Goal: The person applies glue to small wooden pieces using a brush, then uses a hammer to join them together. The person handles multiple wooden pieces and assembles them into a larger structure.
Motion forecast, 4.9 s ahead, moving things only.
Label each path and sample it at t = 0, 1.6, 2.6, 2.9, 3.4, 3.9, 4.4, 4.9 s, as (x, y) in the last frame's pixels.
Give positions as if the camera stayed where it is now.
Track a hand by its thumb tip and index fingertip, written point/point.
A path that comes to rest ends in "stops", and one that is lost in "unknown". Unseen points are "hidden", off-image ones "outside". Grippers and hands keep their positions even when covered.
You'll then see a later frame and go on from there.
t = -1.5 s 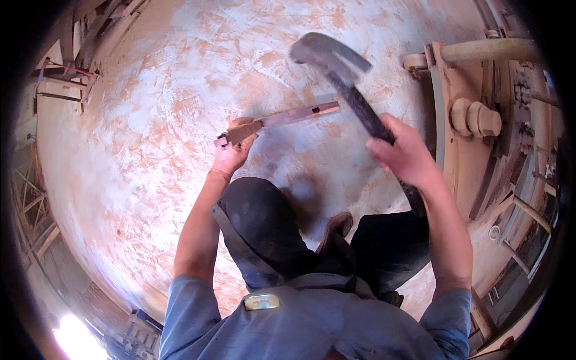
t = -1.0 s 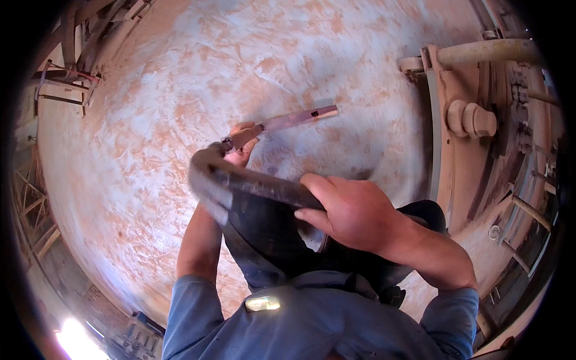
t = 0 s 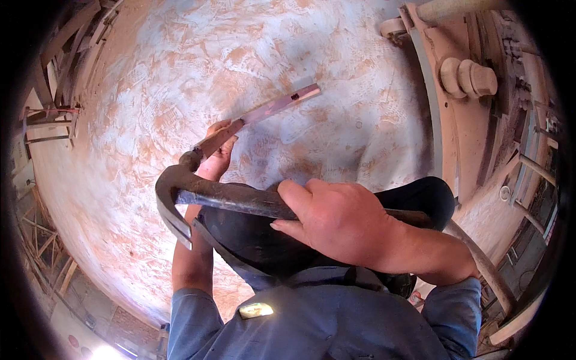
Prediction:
claw hammer: (256, 202) (249, 221) (246, 210) (251, 191) (239, 224) (250, 189) (235, 225) (253, 184)
left hand: (235, 138)/(228, 124) (219, 146)/(211, 131) (225, 147)/(219, 130) (226, 142)/(219, 127) (224, 146)/(221, 132) (226, 141)/(218, 127) (225, 144)/(222, 130) (229, 143)/(224, 127)
right hand: (284, 226)/(299, 201) (278, 240)/(293, 217) (270, 242)/(292, 218) (275, 218)/(295, 199) (268, 247)/(290, 222) (272, 214)/(294, 196) (262, 244)/(286, 220) (274, 213)/(299, 198)

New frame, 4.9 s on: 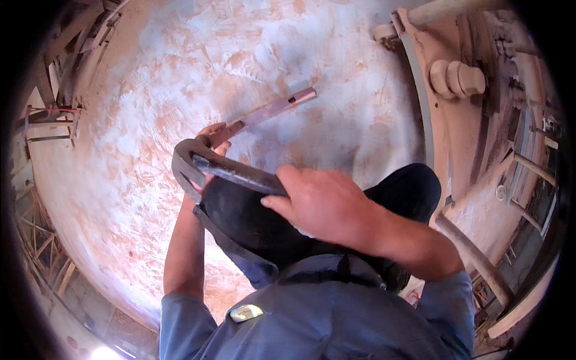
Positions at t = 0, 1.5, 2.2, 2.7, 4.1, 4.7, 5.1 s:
claw hammer: (252, 178) (342, 115) (345, 126) stops
short wooden slat with tenons: (223, 135) (221, 133) (226, 125) hidden (317, 351) hidden hidden
streaked wooden slat with tenons: hidden hidden hidden hidden (534, 200) (425, 86) (404, 78)
left hand: (229, 142)/(224, 127) (220, 140)/(217, 128) (221, 131)/(221, 120) (220, 140)/(207, 120) (484, 269)/(517, 180) (498, 86)/(454, 49) unknown
right hand: (271, 204)/(294, 189) (330, 110)/(338, 112) (548, 132)/(540, 112) unknown

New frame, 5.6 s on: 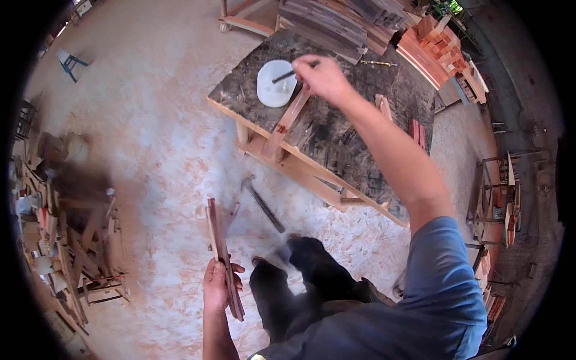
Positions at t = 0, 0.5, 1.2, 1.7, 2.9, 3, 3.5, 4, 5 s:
glue brush: (293, 73) (288, 87) (302, 88) (286, 102) (286, 111) (289, 102) (286, 93) (297, 77) (300, 166)
streaked wooden slat with tenons: (224, 259) (233, 221) (236, 190) (225, 199) (204, 214) (204, 214) (230, 217) (194, 210) (158, 197)
left hand: (218, 261)/(229, 259) (231, 217)/(241, 226) (238, 201)/(239, 203) (229, 215)/(229, 215) (208, 219)/(191, 198) (207, 220)/(192, 200) (217, 216)/(233, 207) (169, 199)/(195, 187) (129, 185)/(141, 181)
right hand: (295, 64)/(293, 69) (301, 72)/(297, 82) (318, 81)/(309, 80) (298, 97)/(290, 98) (294, 113)/(291, 112) (297, 102)/(294, 102) (305, 86)/(297, 89) (326, 75)/(315, 72) (310, 167)/(309, 166)

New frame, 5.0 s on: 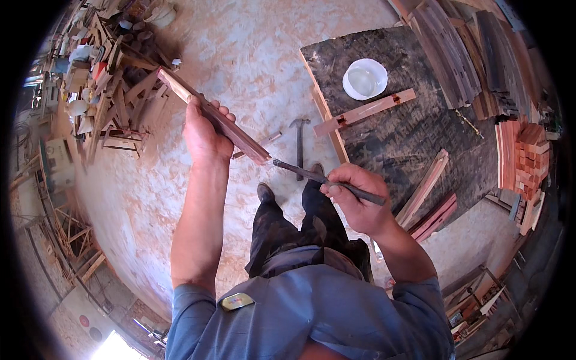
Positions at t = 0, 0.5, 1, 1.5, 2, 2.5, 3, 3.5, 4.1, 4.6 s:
glue brush: (324, 180) (320, 185) (333, 175) (332, 176) (338, 176) (397, 128) (377, 82) (375, 87) (375, 87) hidden
streaked wooden slat with tenons: (214, 115) (212, 119) (211, 118) (219, 125) (222, 127) (218, 127) (215, 128) (212, 148) (248, 181) (241, 202)
left hand: (194, 98)/(206, 98) (190, 104)/(202, 105) (187, 108)/(203, 101) (197, 107)/(207, 102) (201, 106)/(211, 99) (193, 112)/(207, 104) (196, 122)/(211, 112) (195, 139)/(208, 128) (233, 166)/(242, 164) (235, 196)/(242, 187)
right hand: (331, 184)/(332, 182) (324, 195)/(328, 187) (350, 176)/(342, 173) (362, 166)/(352, 173) (358, 172)/(350, 173) (414, 137)/(410, 135) (405, 90)/(397, 91) (410, 143)/(402, 142) (251, 207)/(256, 183) (244, 210)/(238, 196)

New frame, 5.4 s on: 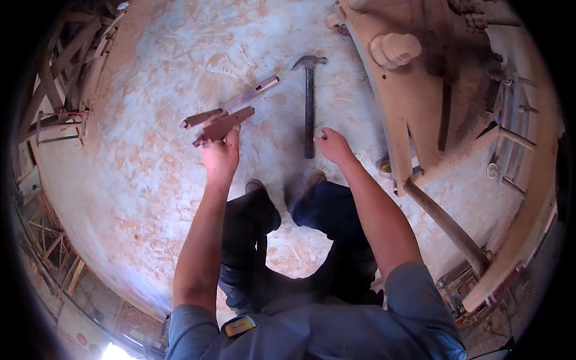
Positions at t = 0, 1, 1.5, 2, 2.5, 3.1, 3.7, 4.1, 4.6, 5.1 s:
claw hammer: (310, 105) (311, 106) (319, 99) (309, 112) (282, 113) (284, 116) (285, 123) (289, 124) (281, 115) (283, 111)
streaked wooden slat with tenons: (223, 126) (223, 88) (240, 73) (252, 72) (258, 74) (255, 71) (256, 72) (258, 71) (257, 77) (257, 76)
left hand: (236, 126)/(226, 117) (237, 91)/(232, 88) (249, 83)/(242, 80) (257, 86)/(246, 79) (259, 88)/(251, 81) (258, 86)/(251, 79) (258, 89)/(250, 83) stops
right hand: (315, 140)/(323, 131) (306, 114)/(315, 109) (311, 97)/(315, 100) (308, 125)/(312, 115) (294, 137)/(298, 122) (293, 136)/(299, 127) (289, 147)/(296, 136) (287, 144)/(295, 133) (287, 136)/(298, 132) (287, 133)/(299, 132)

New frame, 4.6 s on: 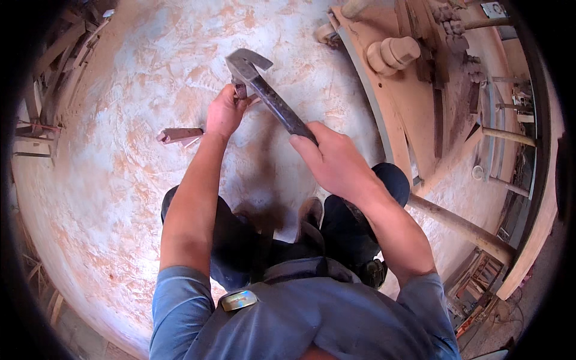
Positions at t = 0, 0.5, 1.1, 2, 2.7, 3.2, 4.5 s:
claw hammer: (286, 115) (286, 112) (310, 144) (306, 149) stops
short wooden slat with tenons: (180, 135) (180, 135) (180, 135) (180, 143) (116, 175) (96, 167) (162, 112)
dark reddish wooden rail with mortises: (252, 98) (252, 98) (252, 98) (252, 98) (99, 102) (54, 150) (178, 52)
streaked wooden slat with tenons: (240, 91) (240, 89) (245, 95) (245, 95) (136, 59) (56, 84) (266, 54)
light wooden rail with two mortises: hidden hidden hidden hidden (377, 28) (219, 105) (228, 111)
left hand: (246, 99)/(238, 93) (248, 98)/(239, 93) (219, 159)/(214, 160) (179, 125)/(187, 130) (115, 155)/(127, 146) (90, 164)/(94, 154) (179, 122)/(177, 107)

